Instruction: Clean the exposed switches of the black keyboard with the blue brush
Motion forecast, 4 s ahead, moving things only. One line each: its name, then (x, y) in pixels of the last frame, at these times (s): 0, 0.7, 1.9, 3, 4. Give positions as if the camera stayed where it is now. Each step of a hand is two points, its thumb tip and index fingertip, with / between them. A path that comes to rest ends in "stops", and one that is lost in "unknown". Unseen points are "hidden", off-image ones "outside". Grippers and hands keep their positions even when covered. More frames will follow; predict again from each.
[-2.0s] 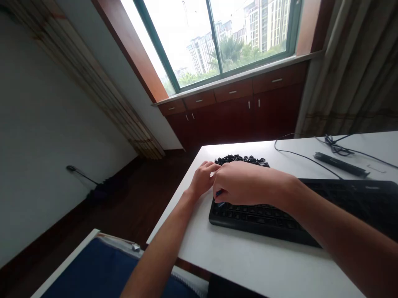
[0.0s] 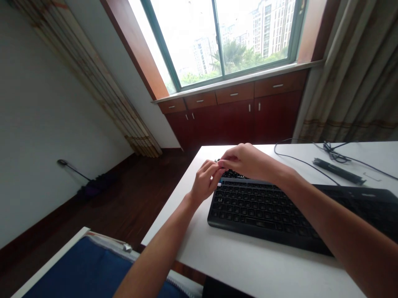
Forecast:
small blue brush with white bristles: (221, 170) (224, 179) (222, 182) (222, 172) (225, 175)
right hand: (219, 163)/(220, 167) (266, 172)/(275, 175) unknown

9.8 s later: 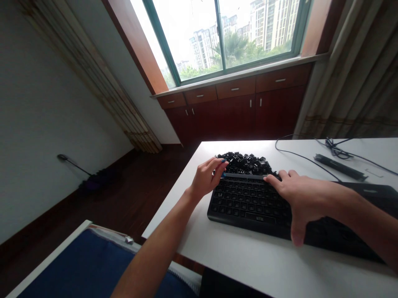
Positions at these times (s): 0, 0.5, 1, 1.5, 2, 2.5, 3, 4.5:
left hand: (225, 167)/(228, 165) (223, 168)/(228, 164) (226, 168)/(223, 172) (224, 165)/(224, 166) (225, 167)/(224, 169) (228, 169)/(226, 168) (228, 169)/(229, 166) (229, 171)/(230, 170)

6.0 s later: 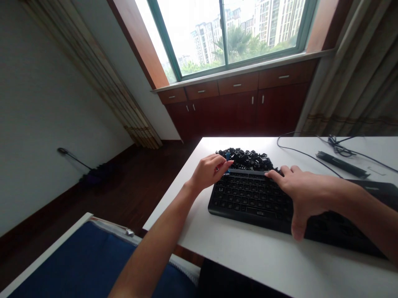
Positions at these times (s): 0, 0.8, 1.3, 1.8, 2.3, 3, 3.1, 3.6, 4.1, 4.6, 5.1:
left hand: (230, 166)/(224, 169) (232, 169)/(220, 175) (230, 166)/(232, 163) (232, 166)/(223, 173) (234, 171)/(226, 177) (230, 166)/(233, 161) (232, 167)/(232, 166) (234, 171)/(221, 179) (233, 169)/(226, 174) (229, 165)/(226, 168) (234, 169)/(229, 176)

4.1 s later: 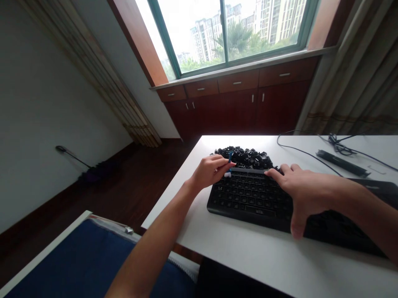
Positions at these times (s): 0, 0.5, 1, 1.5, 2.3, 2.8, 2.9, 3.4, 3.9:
left hand: (233, 167)/(226, 172) (229, 164)/(226, 167) (233, 168)/(228, 175) (232, 167)/(232, 167) (231, 163)/(224, 171) (233, 166)/(230, 173) (234, 168)/(230, 173) (230, 165)/(231, 162) (234, 167)/(227, 174)

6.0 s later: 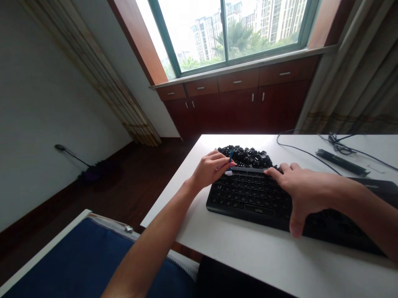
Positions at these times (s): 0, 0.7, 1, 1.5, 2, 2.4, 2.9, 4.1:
left hand: (234, 167)/(231, 168) (236, 166)/(230, 172) (237, 169)/(234, 174) (233, 166)/(238, 161) (236, 168)/(229, 174) (236, 168)/(238, 170) stops

